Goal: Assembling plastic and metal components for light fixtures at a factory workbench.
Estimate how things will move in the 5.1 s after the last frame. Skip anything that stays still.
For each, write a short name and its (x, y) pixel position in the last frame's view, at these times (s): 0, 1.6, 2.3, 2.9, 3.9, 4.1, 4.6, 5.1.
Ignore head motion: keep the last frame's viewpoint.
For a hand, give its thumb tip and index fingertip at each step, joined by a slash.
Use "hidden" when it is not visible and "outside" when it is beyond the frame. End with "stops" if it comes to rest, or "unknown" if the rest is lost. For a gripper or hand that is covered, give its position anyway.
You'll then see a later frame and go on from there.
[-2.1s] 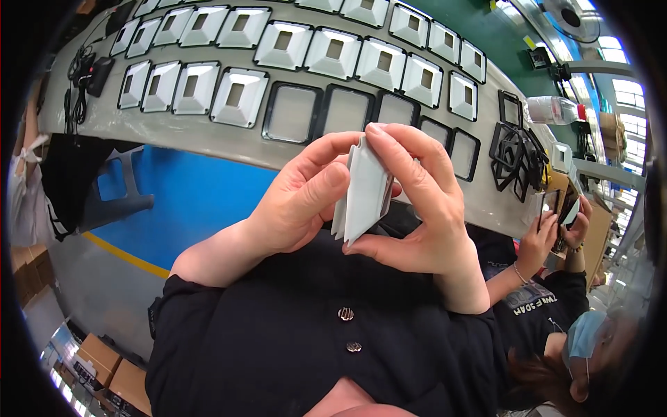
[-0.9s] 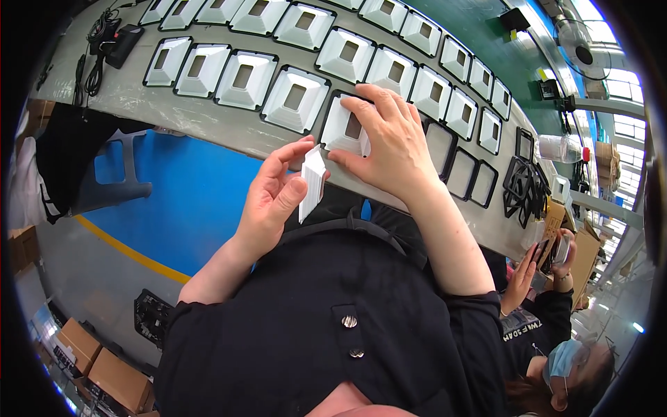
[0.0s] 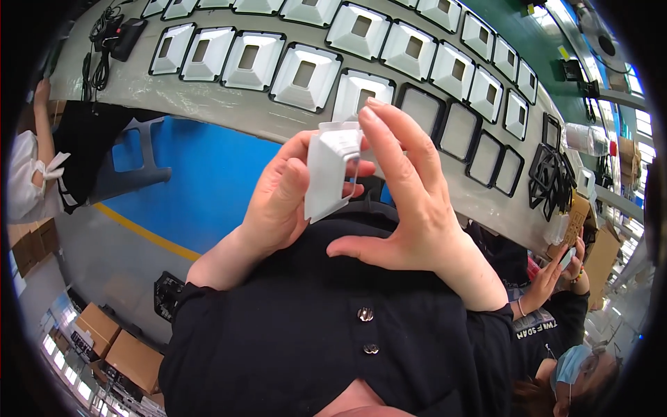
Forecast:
white light reflector: (336, 170) (438, 253) (430, 250) (350, 185) (386, 169) (367, 168) (437, 154) (416, 119)
white light reflector: (329, 171) (443, 259) (426, 247) (351, 188) (385, 187) (366, 188) (366, 172) (361, 162)
left hand: (286, 159)/(340, 130) (438, 254)/(446, 195) (406, 214)/(420, 215) (298, 136)/(327, 132) (333, 148)/(384, 146) (324, 159)/(356, 140) (371, 185)/(378, 151) (364, 178)/(374, 152)
right hand: (339, 233)/(358, 121) (404, 273)/(468, 225) (393, 277)/(479, 226) (389, 252)/(450, 208) (405, 226)/(421, 223) (408, 232)/(424, 227) (444, 172)/(451, 170) (419, 133)/(429, 131)

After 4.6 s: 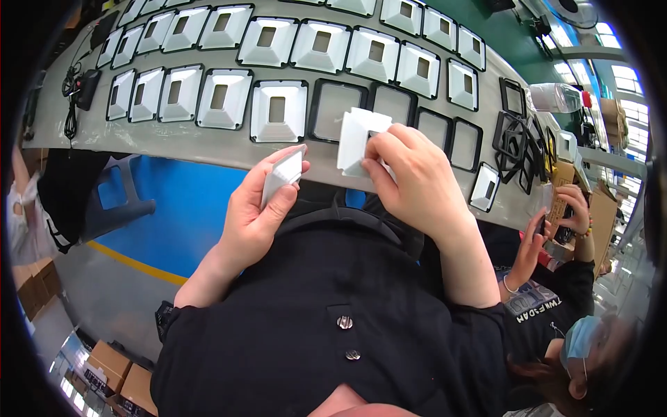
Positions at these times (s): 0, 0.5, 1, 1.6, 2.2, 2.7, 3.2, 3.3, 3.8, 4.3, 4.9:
white light reflector: (365, 143) (338, 112) (335, 112) stops
white light reflector: (283, 175) (277, 167) (276, 166) (320, 169) (392, 118) (391, 112) (390, 110) (385, 109) (390, 115) stops
left hand: (292, 187)/(298, 152) (284, 181)/(294, 154) (283, 181)/(295, 153) (296, 167)/(318, 155) (343, 166)/(362, 136) (346, 153)/(370, 111) (349, 155)/(374, 119) (349, 151)/(372, 116) (378, 126)/(404, 95) (367, 125)/(388, 95) (344, 130)/(366, 104)
right hand: (375, 161)/(382, 157) (342, 125)/(352, 121) (338, 129)/(348, 123) (339, 213)/(332, 190) (393, 141)/(404, 137) (392, 136)/(403, 131) (389, 134)/(398, 129) (388, 135)/(397, 125) (436, 152)/(442, 146) (478, 168)/(481, 162) (568, 151)/(568, 143)

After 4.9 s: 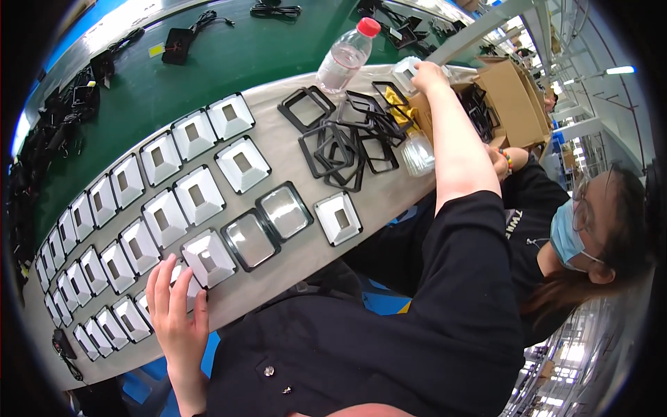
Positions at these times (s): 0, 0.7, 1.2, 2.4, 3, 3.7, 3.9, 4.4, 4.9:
white light reflector: hidden hidden hidden (264, 373) (276, 370) (299, 310) (271, 243) (263, 231) (257, 236)
stack of white light reflectors: (409, 74) (410, 71) (416, 64) (258, 379) (252, 373) (302, 396) (304, 387) (269, 324) (265, 315)
left hand: (195, 294)/(187, 274) (193, 292)/(187, 274) (201, 318)/(192, 300) (240, 409)/(251, 316) (226, 387)/(257, 318) (305, 395)/(323, 356) (304, 382)/(318, 361) (260, 318)/(259, 310) (259, 309)/(257, 300)
right hand: (418, 73)/(414, 66) (409, 71)/(413, 70) (414, 67)/(414, 68) (278, 376)/(225, 366) (280, 371)/(252, 372) (320, 294)/(308, 285) (298, 247)/(290, 220) (281, 249)/(282, 220) (276, 253)/(280, 233)

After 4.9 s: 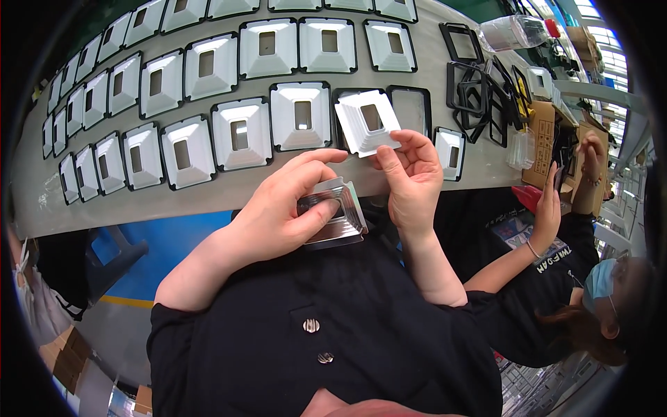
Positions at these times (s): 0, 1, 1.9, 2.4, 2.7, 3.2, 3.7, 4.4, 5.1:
stack of white light reflectors: (332, 214) (329, 214) (326, 209) (321, 181) (345, 203) (371, 236) (369, 255) (363, 240) (337, 188)
white light reflector: hidden hidden hidden hidden hidden hidden hidden (366, 230) (558, 79)
left hand: (329, 203)/(333, 191) (325, 206)/(326, 189) (317, 202)/(321, 186) (317, 172)/(317, 166) (340, 194)/(349, 157) (358, 263)/(370, 142) (348, 293)/(361, 158) (350, 248)/(327, 157) (314, 163)/(343, 127)
right hand: (382, 150)/(395, 132) (366, 145)/(371, 124) (372, 139)/(381, 130) (354, 256)/(357, 109) (331, 221)/(323, 172) (351, 268)/(379, 225) (365, 282)/(390, 238) (376, 260)/(396, 224) (560, 79)/(566, 70)

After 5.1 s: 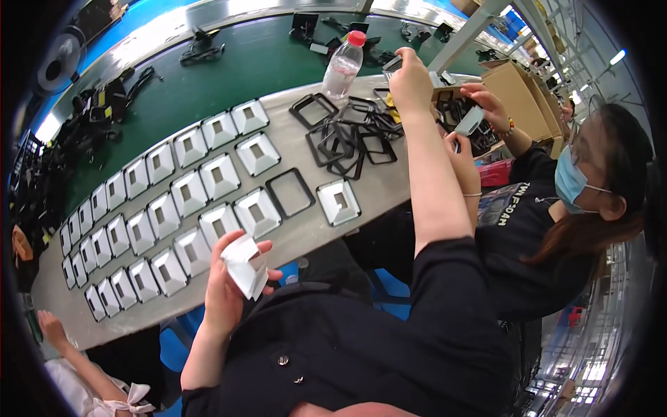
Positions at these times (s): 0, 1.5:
stack of white light reflectors: (246, 267) (301, 204)
white light reflector: (395, 71) (360, 99)
left hand: (218, 257)/(239, 229) (245, 281)/(226, 238)
right hand: (401, 67)/(399, 55) (310, 218)/(314, 211)

